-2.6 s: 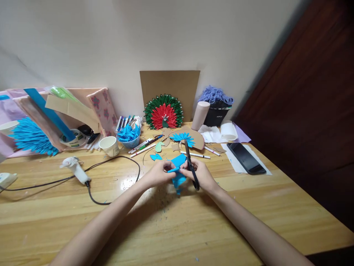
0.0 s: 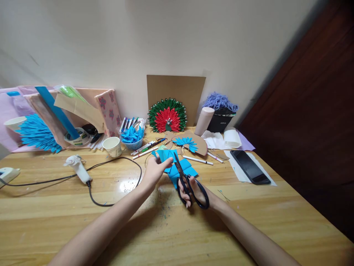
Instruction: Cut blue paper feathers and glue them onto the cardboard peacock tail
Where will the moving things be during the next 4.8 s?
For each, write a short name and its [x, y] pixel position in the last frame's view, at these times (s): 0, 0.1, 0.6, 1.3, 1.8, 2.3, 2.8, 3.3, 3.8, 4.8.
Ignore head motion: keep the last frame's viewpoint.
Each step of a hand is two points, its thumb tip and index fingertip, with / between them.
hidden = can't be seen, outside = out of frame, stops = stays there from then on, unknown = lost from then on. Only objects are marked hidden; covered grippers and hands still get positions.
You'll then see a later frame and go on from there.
left hand: [174, 157]/[170, 161] [174, 157]/[170, 160] [175, 158]/[170, 161] [176, 160]/[171, 163] [174, 159]/[169, 163] [177, 161]/[171, 165] [177, 161]/[172, 166] [173, 155]/[169, 163] [166, 154]/[161, 164] [167, 154]/[161, 164]

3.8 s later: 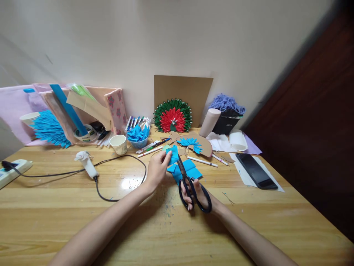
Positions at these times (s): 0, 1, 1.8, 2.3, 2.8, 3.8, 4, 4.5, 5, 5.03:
creased blue paper piece: [173, 155] [174, 157] [174, 156] [177, 156] [177, 155] [179, 162] [178, 163] [177, 171] stops
left hand: [172, 153]/[167, 163] [173, 153]/[166, 163] [172, 150]/[169, 164] [177, 158]/[173, 166] [174, 156]/[171, 165] [175, 160]/[171, 168] [175, 159]/[172, 168] [174, 159]/[168, 166] [158, 154]/[154, 155] [158, 154]/[155, 153]
right hand: [197, 180]/[184, 193] [195, 182]/[185, 194] [193, 185]/[186, 196] [199, 181]/[185, 195] [193, 184]/[186, 195] [197, 185]/[183, 193] [193, 186]/[184, 194] [187, 186]/[184, 192] [193, 179]/[186, 189] [194, 178]/[187, 189]

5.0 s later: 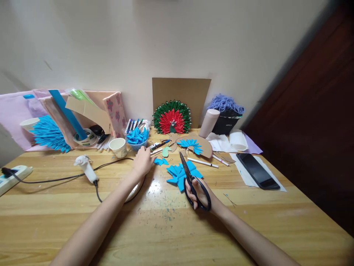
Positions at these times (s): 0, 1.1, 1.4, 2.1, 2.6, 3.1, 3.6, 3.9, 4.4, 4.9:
creased blue paper piece: [176, 174] [175, 157] [171, 153] [177, 158] [175, 158] [175, 156] [177, 159] [177, 158] [176, 161] [174, 155]
left hand: [158, 156]/[155, 155] [177, 159]/[173, 155] [175, 154]/[169, 156] [183, 163]/[176, 163] [182, 162]/[175, 166] [181, 161]/[174, 164] [181, 161]/[173, 165] [181, 161]/[173, 164] [181, 163]/[175, 167] [178, 157]/[175, 162]

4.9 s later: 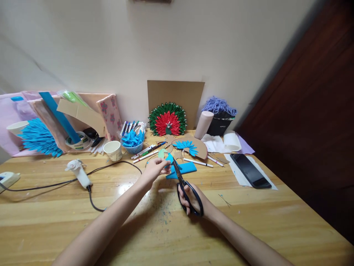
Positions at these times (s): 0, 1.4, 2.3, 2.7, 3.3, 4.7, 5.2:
black scissors: [184, 187] [183, 191] [183, 191] [183, 189] [183, 191] [189, 179] [195, 172]
creased blue paper piece: [169, 159] [169, 161] [169, 164] [169, 164] [170, 175] [174, 175] [175, 177]
small blue paper feather: hidden hidden hidden [167, 161] [168, 165] [156, 164] [156, 164]
left hand: [173, 160]/[171, 165] [172, 160]/[169, 164] [173, 163]/[168, 168] [172, 164]/[168, 168] [172, 168]/[168, 171] [177, 182]/[177, 178] [175, 178]/[176, 177]
right hand: [186, 186]/[181, 196] [188, 188]/[180, 200] [187, 188]/[179, 200] [184, 188]/[180, 198] [188, 190]/[180, 200] [204, 168]/[186, 188] [211, 165]/[192, 180]

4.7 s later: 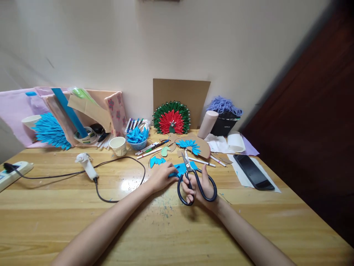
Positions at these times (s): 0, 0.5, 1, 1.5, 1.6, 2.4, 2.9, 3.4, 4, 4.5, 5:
black scissors: [191, 175] [197, 169] [197, 167] [196, 171] [197, 172] [202, 163] [200, 163] [205, 163] stops
folded blue paper strip: [185, 168] [185, 168] [185, 168] [185, 168] [185, 168] [192, 171] [198, 169] [227, 166] stops
creased blue paper piece: [176, 171] [177, 173] [178, 183] hidden hidden hidden hidden hidden hidden hidden hidden
left hand: [179, 178]/[179, 174] [177, 174]/[178, 173] [180, 180]/[181, 181] [135, 126]/[135, 127] [135, 127]/[136, 125] [184, 168]/[181, 167] [185, 166]/[181, 166] [210, 186]/[220, 176] [222, 164]/[220, 170] [230, 184]/[233, 184] [231, 186]/[233, 185]
right hand: [206, 165]/[188, 184] [213, 163]/[194, 177] [211, 161]/[194, 174] [209, 162]/[193, 175] [209, 161]/[193, 174] [205, 166]/[207, 164] [203, 165]/[207, 160] unknown

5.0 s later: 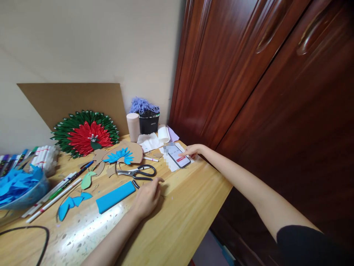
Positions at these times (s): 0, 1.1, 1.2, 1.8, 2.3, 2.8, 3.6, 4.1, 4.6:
folded blue paper strip: [116, 197] [116, 197] [116, 197] [116, 197] [116, 197] [116, 197] [116, 197] [75, 231] [77, 228]
left hand: [160, 186]/[163, 183] [159, 186]/[163, 184] [159, 186]/[163, 184] [160, 186]/[163, 185] [159, 186]/[163, 185] [159, 187]/[163, 184] [152, 214]/[167, 206] unknown

